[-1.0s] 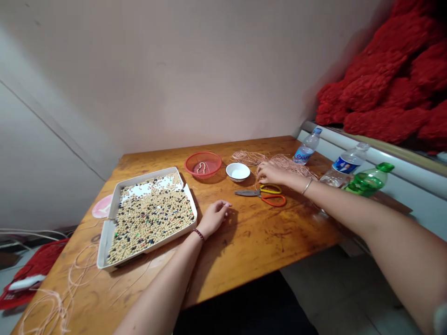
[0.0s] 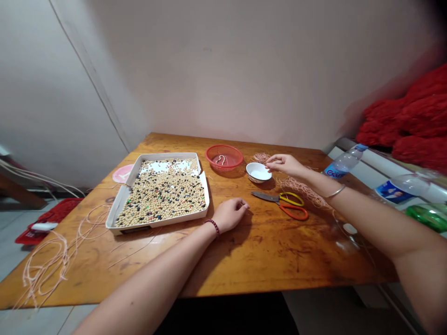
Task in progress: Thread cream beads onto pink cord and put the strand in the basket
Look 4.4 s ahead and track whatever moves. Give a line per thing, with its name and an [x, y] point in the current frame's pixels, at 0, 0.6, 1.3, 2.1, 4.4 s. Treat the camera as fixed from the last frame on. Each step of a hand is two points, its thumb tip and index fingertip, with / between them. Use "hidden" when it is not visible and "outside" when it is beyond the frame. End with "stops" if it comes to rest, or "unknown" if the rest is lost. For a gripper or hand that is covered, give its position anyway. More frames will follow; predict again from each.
length of pink cord: [269, 173] [241, 188] [254, 176] [248, 200] hidden
left hand: [248, 205]/[248, 209] [255, 211]/[244, 187] [250, 203]/[245, 207] [241, 202]/[236, 202] [25, 178]/[18, 200]
right hand: [266, 164]/[267, 163] [240, 188]/[238, 186] [264, 137]/[263, 146] [268, 196]/[274, 209] [405, 137]/[416, 142]

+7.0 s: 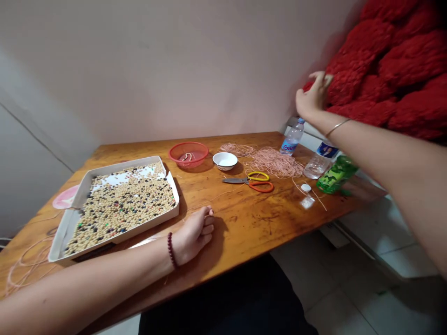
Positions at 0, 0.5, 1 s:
clear water bottle with blue and white label: [323, 158] [324, 156] [312, 140]
length of pink cord: [212, 211] [207, 208] [190, 218]
right hand: [303, 89]/[317, 98] [322, 134]/[335, 132] [308, 126]/[315, 123]

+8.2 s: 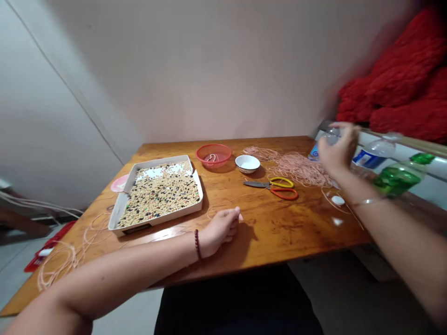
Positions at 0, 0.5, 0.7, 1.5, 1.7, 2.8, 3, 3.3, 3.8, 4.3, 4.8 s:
length of pink cord: [215, 208] [216, 180] [227, 201] [217, 196] [226, 192] [215, 190] [212, 195] [213, 197] [218, 193] [212, 198] [213, 198]
left hand: [244, 209]/[242, 224] [213, 181]/[209, 188] [194, 177]/[192, 183] [200, 185]/[197, 187] [189, 193]/[186, 191] [209, 189]/[207, 188] [213, 194]/[208, 193] [210, 193]/[205, 194] [191, 184]/[189, 186] [181, 190]/[181, 194] [194, 194]/[190, 200]
right hand: [320, 141]/[326, 131] [218, 176]/[227, 189] [226, 176]/[239, 186] [216, 189]/[225, 198] [225, 183]/[228, 188] [219, 187]/[218, 189] [214, 193]/[211, 195] [214, 197]/[214, 198] [217, 193]/[218, 191] [216, 196]/[215, 194] [216, 197]/[215, 194]

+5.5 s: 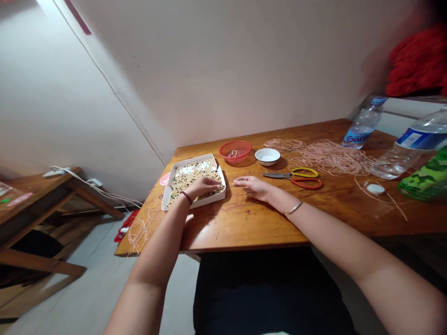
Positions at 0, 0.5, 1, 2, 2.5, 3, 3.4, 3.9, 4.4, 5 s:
length of pink cord: [233, 185] [231, 184] [230, 191] [229, 191] [228, 190] [230, 192] [233, 195] stops
left hand: [222, 188]/[222, 186] [222, 186]/[221, 181] [230, 193]/[230, 182] [230, 194]/[229, 183] [232, 193]/[228, 184] [232, 196]/[227, 189] [233, 196]/[229, 189] [229, 195]/[231, 189] [234, 194]/[227, 192] [235, 194]/[226, 192]
right hand: [234, 184]/[234, 183] [235, 181]/[231, 184] [228, 187]/[230, 195] [229, 190]/[236, 193] [227, 189]/[230, 194] [228, 190]/[234, 192] [231, 191]/[237, 192] [232, 194]/[236, 193] [234, 190]/[233, 192] [234, 189]/[237, 192]

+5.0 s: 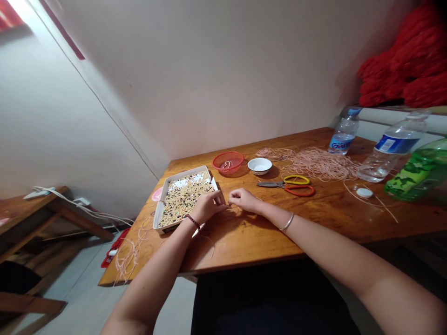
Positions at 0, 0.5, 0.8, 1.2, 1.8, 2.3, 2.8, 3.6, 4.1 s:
length of pink cord: [230, 207] [229, 206] [229, 206] [229, 205] [229, 206] [229, 202] [231, 202] [233, 197] [231, 201]
left hand: [230, 207]/[221, 205] [230, 207]/[221, 205] [230, 207]/[222, 205] [229, 207]/[221, 204] [230, 207]/[222, 205] [229, 205]/[224, 204] [229, 202]/[226, 201] [222, 203]/[232, 200] [217, 192]/[217, 187]
right hand: [230, 201]/[233, 205] [230, 202]/[234, 205] [230, 203]/[234, 205] [228, 203]/[233, 205] [229, 203]/[233, 205] [230, 205]/[233, 206] [230, 200]/[233, 204] [232, 183]/[232, 197] [228, 192]/[232, 201]

